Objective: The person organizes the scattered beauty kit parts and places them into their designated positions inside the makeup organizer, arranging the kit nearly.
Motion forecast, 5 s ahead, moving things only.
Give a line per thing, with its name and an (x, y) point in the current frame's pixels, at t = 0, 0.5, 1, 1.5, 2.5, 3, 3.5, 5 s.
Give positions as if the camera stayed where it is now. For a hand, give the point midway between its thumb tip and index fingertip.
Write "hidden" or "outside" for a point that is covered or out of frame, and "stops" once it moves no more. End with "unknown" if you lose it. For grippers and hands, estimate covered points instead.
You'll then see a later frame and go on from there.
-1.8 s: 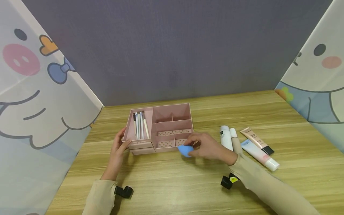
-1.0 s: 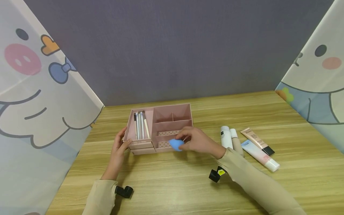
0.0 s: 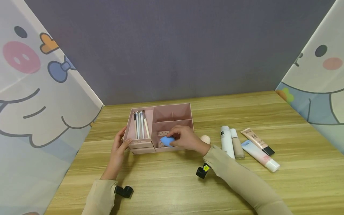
right hand: (167, 143) (167, 145) (167, 145) (173, 143) (191, 139) (199, 140) (205, 141) (204, 135)

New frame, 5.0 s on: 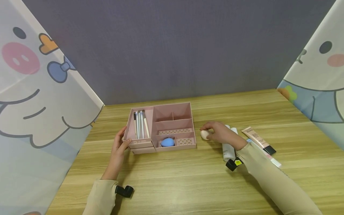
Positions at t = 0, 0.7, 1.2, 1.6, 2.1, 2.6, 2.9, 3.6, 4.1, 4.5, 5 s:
beige makeup sponge: (205, 135) (207, 135) (206, 135) (205, 136) (203, 139) (200, 141) (198, 141) (187, 138) (184, 139) stops
right hand: (204, 135) (206, 134) (205, 132) (204, 133) (200, 139) (197, 142) (195, 143) (185, 141) (181, 142) stops

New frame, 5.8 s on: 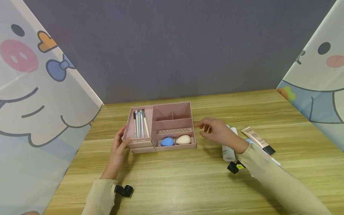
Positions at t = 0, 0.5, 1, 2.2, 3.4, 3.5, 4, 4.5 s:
white bottle with black label: (228, 149) (228, 149) (228, 149) (223, 144) (210, 135) (210, 135) (210, 131) (207, 127)
right hand: (199, 131) (215, 129) (224, 126) (217, 133) (211, 121) (211, 121) (210, 118) (207, 115)

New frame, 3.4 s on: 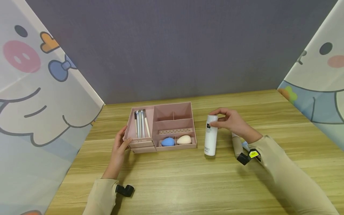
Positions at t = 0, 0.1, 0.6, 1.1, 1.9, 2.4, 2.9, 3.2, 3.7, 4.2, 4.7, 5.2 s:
white bottle with black label: (211, 136) (210, 136) (211, 132) (210, 127) (199, 122) (193, 120) (186, 114) (181, 114) (174, 112) (171, 107) (168, 106) (167, 110)
right hand: (212, 121) (211, 121) (211, 118) (208, 115) (199, 111) (191, 109) (185, 106) (181, 105) (174, 103) (171, 98) (166, 98) (164, 105)

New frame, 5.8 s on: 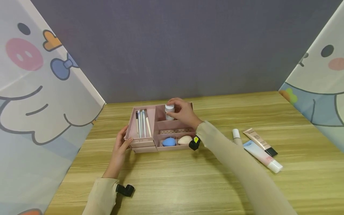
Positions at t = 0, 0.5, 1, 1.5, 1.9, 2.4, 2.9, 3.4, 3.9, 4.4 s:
white bottle with black label: (170, 112) (170, 112) (168, 112) (165, 113) (161, 113) stops
right hand: (166, 109) (165, 110) (164, 109) (161, 110) (157, 110) (158, 108) (158, 108) (162, 107) (174, 113) (193, 120)

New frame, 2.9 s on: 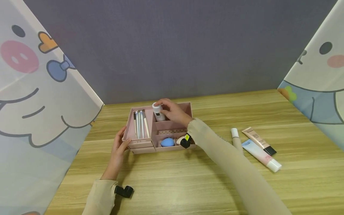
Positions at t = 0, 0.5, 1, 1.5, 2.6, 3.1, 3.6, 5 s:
beige foundation bottle with white cap: (236, 142) (236, 142) (236, 142) (236, 142) (236, 142) (238, 145) (236, 143) (209, 125)
right hand: (156, 109) (160, 108) (171, 113) (191, 120) (229, 130) (231, 135) (229, 132) (208, 111)

